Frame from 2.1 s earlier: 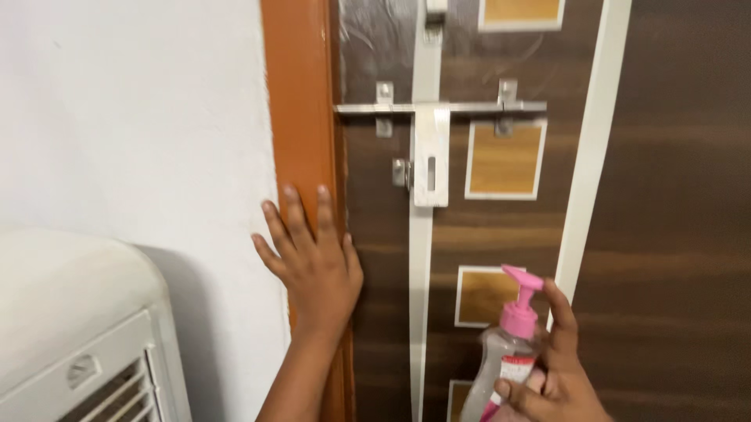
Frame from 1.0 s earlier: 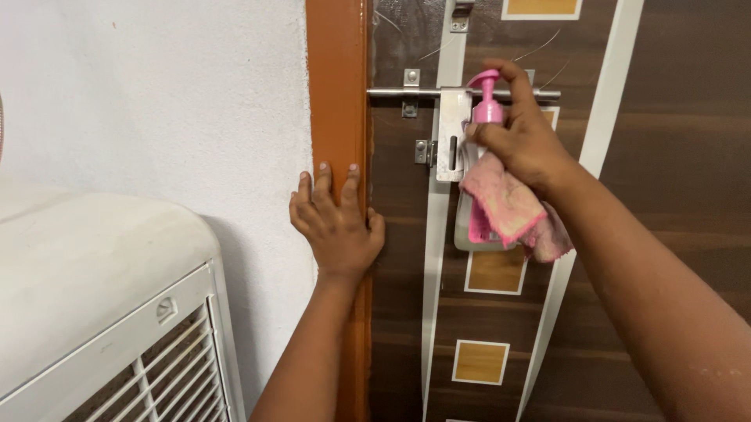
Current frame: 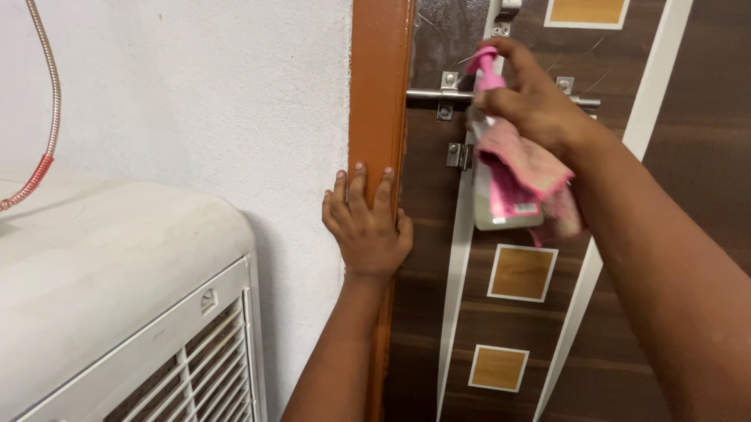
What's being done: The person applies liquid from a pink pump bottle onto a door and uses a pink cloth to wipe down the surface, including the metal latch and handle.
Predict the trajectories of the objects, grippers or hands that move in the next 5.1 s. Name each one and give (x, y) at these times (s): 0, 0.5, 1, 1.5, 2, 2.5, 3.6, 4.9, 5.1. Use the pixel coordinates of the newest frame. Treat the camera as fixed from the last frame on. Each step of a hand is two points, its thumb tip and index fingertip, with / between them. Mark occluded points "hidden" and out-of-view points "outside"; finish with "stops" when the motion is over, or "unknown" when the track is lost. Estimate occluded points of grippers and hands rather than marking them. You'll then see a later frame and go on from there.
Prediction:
clear bottle with pink pump: (502, 147) (586, 142) (588, 186) (528, 233) (531, 260) (676, 206) outside (573, 381) (547, 382)
pink cloth: (530, 176) (626, 176) (624, 222) (558, 269) (562, 292) (701, 246) outside (596, 420) outside
left hand: (396, 212)/(386, 170) (395, 213)/(385, 173) (396, 212)/(384, 173) (396, 212)/(385, 174) (397, 212)/(385, 175) (417, 213)/(435, 189) (431, 247)/(459, 227) (443, 263)/(449, 242) (425, 284)/(432, 258)
right hand: (479, 103)/(481, 49) (577, 85)/(592, 39) (584, 130)/(600, 81) (518, 189)/(532, 136) (530, 218)/(545, 171) (693, 157)/(727, 110) outside (574, 344)/(590, 306) (553, 346)/(579, 313)

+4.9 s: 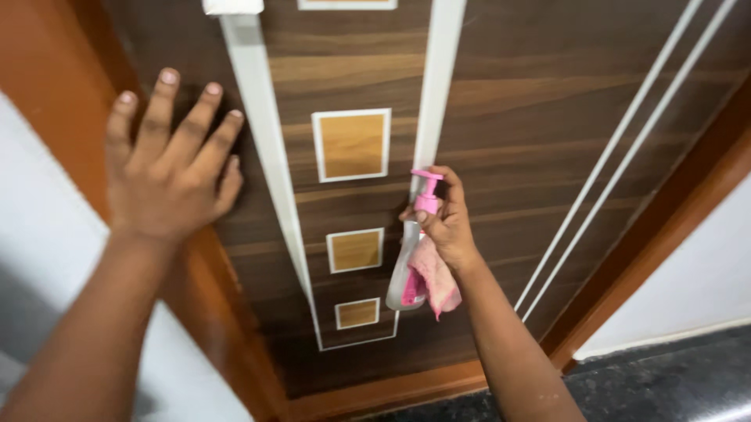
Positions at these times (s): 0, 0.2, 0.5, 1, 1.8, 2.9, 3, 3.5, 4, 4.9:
clear bottle with pink pump: (413, 249) (390, 255) (339, 250) (308, 283) (475, 294) (550, 414) outside outside hidden hidden
pink cloth: (434, 278) (409, 286) (362, 282) (331, 318) (485, 318) outside outside outside (415, 331) outside
left hand: (228, 150)/(230, 118) (220, 182)/(222, 145) (196, 182)/(205, 144) (193, 182)/(202, 157) (212, 239)/(204, 214) (372, 376)/(374, 337) (375, 377)/(377, 337) (382, 354)/(383, 312) (423, 295)/(412, 284) (103, 42)/outside
right hand: (415, 211)/(433, 166) (397, 218)/(423, 177) (350, 210)/(376, 170) (303, 266)/(302, 221) (488, 263)/(507, 239) (551, 399)/(565, 396) (553, 412)/(569, 408) (588, 416)/outside (436, 257)/(443, 251) outside

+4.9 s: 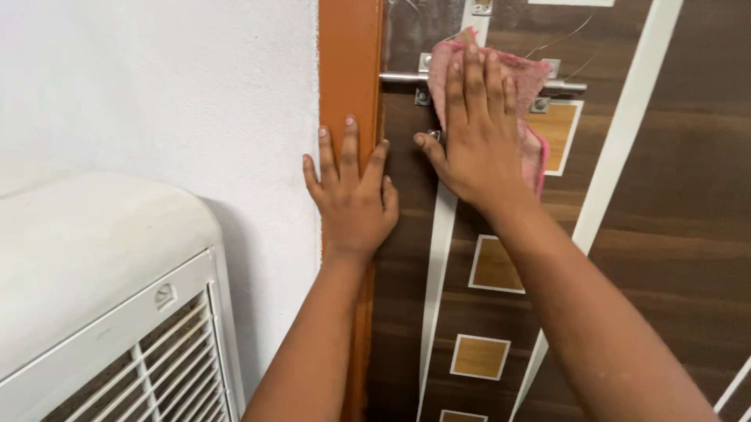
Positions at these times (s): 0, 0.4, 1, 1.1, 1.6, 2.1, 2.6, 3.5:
pink cloth: (493, 103) (480, 140) (468, 171) (457, 171) (447, 203) (534, 143) (521, 133) (481, 110)
left hand: (384, 181)/(383, 143) (381, 182)/(382, 149) (380, 183)/(381, 154) (380, 182)/(381, 154) (380, 182)/(380, 156) (377, 184)/(379, 162) stops
right hand: (417, 133)/(458, 60) (417, 175)/(455, 112) (477, 119)/(516, 83) (480, 103)/(512, 89) (465, 116)/(460, 141) (535, 80)/(549, 45) (509, 92)/(506, 80) (473, 55)/(475, 28)

